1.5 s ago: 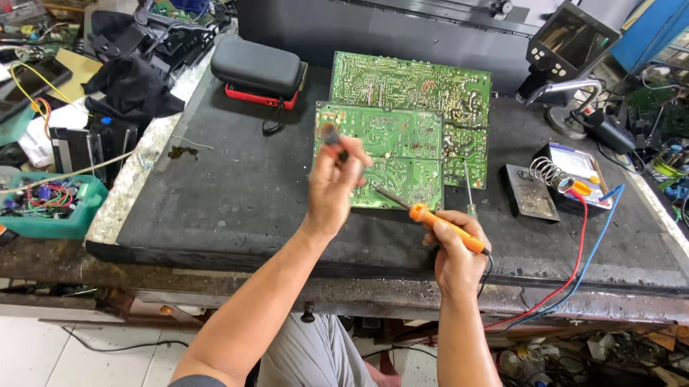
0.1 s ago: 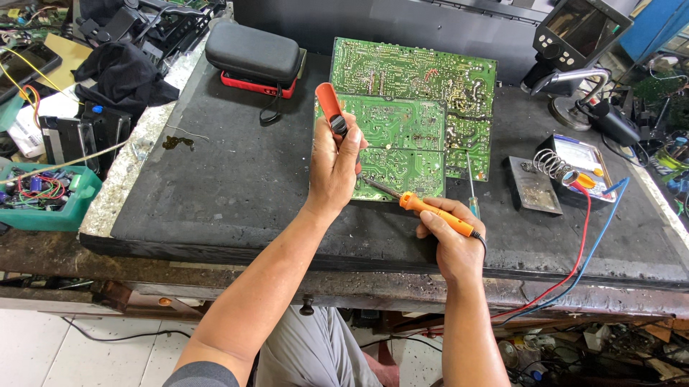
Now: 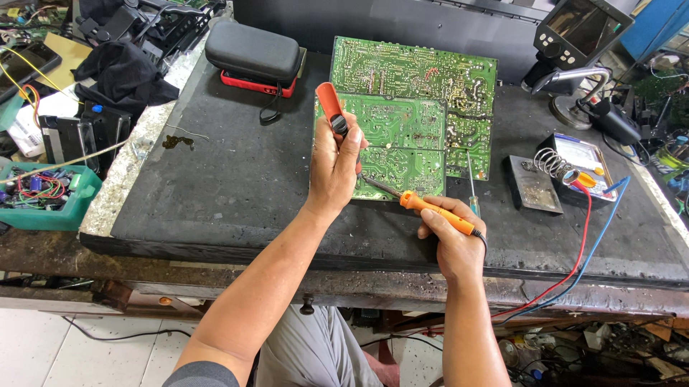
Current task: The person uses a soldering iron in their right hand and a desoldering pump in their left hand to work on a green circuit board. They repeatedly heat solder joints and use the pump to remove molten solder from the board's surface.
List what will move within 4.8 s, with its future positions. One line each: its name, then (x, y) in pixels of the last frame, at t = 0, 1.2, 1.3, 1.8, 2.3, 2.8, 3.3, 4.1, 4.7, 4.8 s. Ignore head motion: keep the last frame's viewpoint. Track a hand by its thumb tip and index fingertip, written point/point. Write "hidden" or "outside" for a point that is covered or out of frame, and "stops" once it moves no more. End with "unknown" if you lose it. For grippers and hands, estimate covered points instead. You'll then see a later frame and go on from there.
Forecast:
orange soldering iron: (421, 205) (442, 207) (438, 207) (426, 202) (426, 202) (425, 199) (424, 200) (437, 205) stops
red and black desoldering pump: (341, 131) (375, 170) (361, 166) (329, 189) (340, 126) (349, 126) (352, 128) (347, 196) (350, 127) (352, 123)
left hand: (355, 131)/(356, 125) (391, 172)/(391, 160) (378, 170)/(385, 157) (323, 164)/(346, 193) (356, 124)/(349, 109) (362, 128)/(362, 116) (366, 131)/(366, 118) (333, 164)/(360, 208) (364, 127)/(365, 124) (366, 125)/(364, 119)
right hand: (425, 212)/(430, 198) (450, 215)/(454, 204) (446, 214)/(453, 199) (432, 202)/(436, 196) (429, 203)/(434, 197) (428, 199)/(433, 195) (427, 203)/(432, 197) (442, 204)/(446, 199) stops

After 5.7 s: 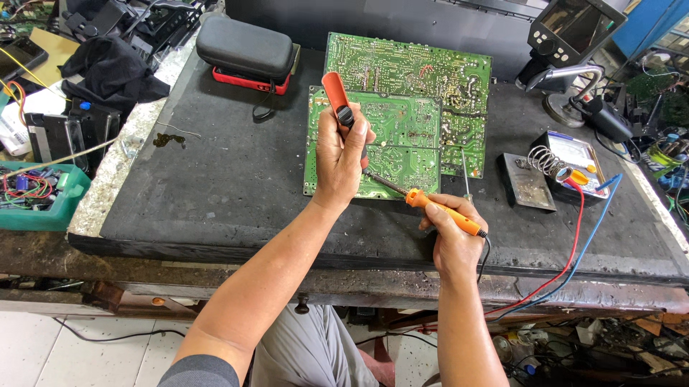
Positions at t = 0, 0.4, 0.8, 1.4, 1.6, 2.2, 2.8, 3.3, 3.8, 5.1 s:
left hand: (360, 123)/(359, 112) (359, 125)/(358, 114) (358, 124)/(357, 113) (359, 127)/(358, 116) (359, 128)/(359, 116) (354, 126)/(352, 114) (342, 122)/(342, 111) (347, 125)/(345, 109) (354, 129)/(347, 110) (354, 130)/(353, 115)

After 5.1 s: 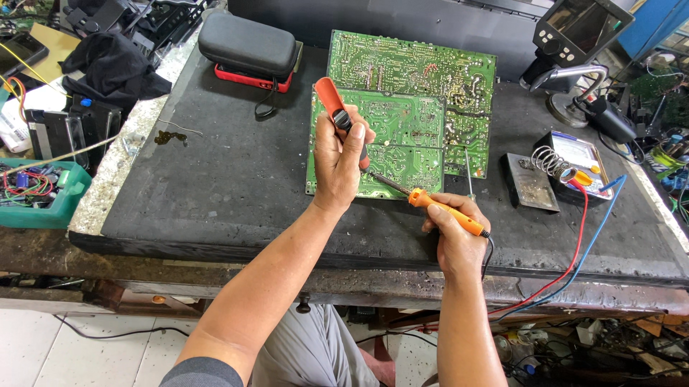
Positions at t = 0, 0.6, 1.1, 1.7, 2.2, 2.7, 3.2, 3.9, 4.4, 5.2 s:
red and black desoldering pump: (343, 125) (351, 128) (340, 164) (335, 172) (347, 131) (347, 131) (350, 133) (354, 166) (341, 185) (349, 126)
left hand: (359, 129)/(358, 114) (368, 134)/(366, 120) (352, 168)/(363, 157) (335, 154)/(353, 160) (364, 131)/(362, 124) (363, 130)/(360, 125) (366, 132)/(364, 128) (374, 171)/(378, 175) (342, 164)/(356, 168) (364, 127)/(362, 118)

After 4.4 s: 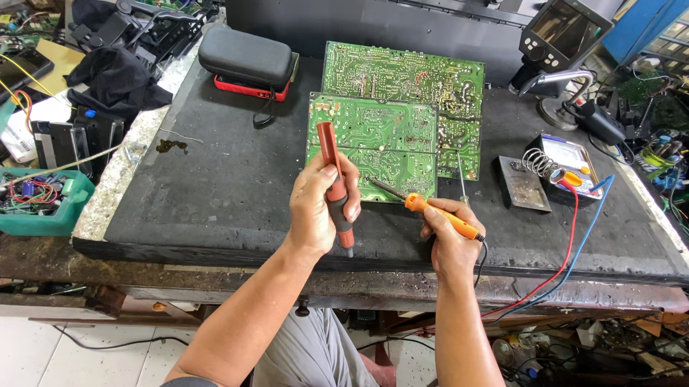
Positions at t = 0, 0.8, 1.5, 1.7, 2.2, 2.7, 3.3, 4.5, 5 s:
red and black desoldering pump: (336, 188) (343, 132) (341, 135) (341, 135) (350, 144) (333, 168) (332, 193) (354, 140) (340, 190)
left hand: (336, 168)/(350, 171) (357, 133)/(354, 124) (356, 133)/(354, 123) (357, 134)/(353, 123) (364, 147)/(364, 140) (351, 172)/(352, 164) (329, 173)/(346, 180) (370, 143)/(369, 132) (339, 184)/(360, 199)

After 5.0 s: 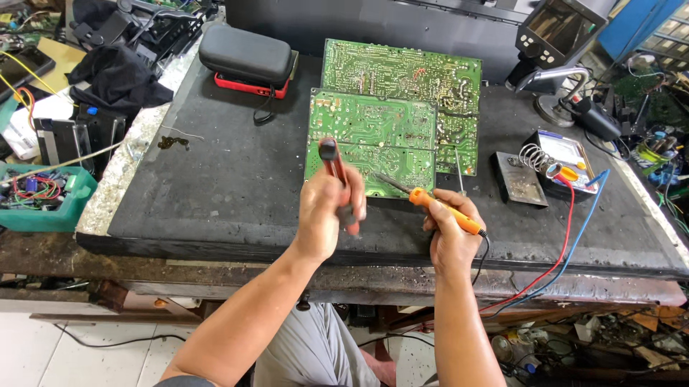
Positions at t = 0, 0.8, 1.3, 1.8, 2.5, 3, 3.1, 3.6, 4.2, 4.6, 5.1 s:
red and black desoldering pump: (339, 183) (324, 145) (332, 134) (349, 132) (357, 134) (343, 170) (341, 185) (330, 167) (342, 124) stops
left hand: (338, 177)/(358, 192) (339, 142)/(329, 121) (348, 132)/(343, 119) (365, 136)/(362, 122) (370, 140)/(370, 126) (365, 179)/(369, 168) (320, 182)/(362, 209) (329, 147)/(339, 148) (358, 131)/(353, 118) stops

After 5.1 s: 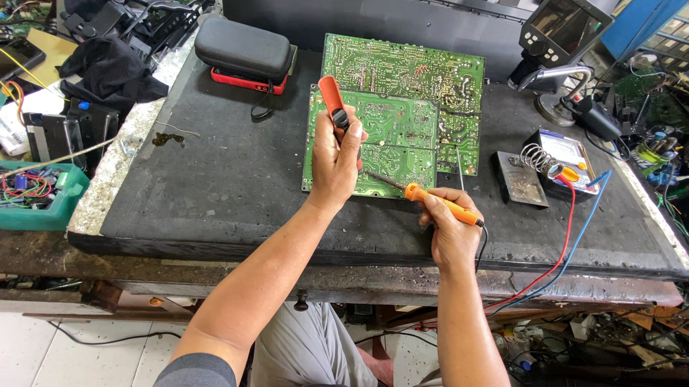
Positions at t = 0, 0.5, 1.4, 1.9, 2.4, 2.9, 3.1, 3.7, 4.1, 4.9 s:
red and black desoldering pump: (341, 124) (341, 125) (339, 128) (339, 131) (349, 161) (330, 192) (326, 187) (317, 139) (330, 131) (329, 129)
left hand: (357, 130)/(355, 117) (355, 130)/(354, 118) (353, 129)/(352, 120) (354, 133)/(352, 124) (369, 170)/(372, 165) (326, 171)/(347, 191) (327, 175)/(343, 183) (334, 136)/(320, 116) (347, 131)/(337, 118) (339, 127)/(336, 113)

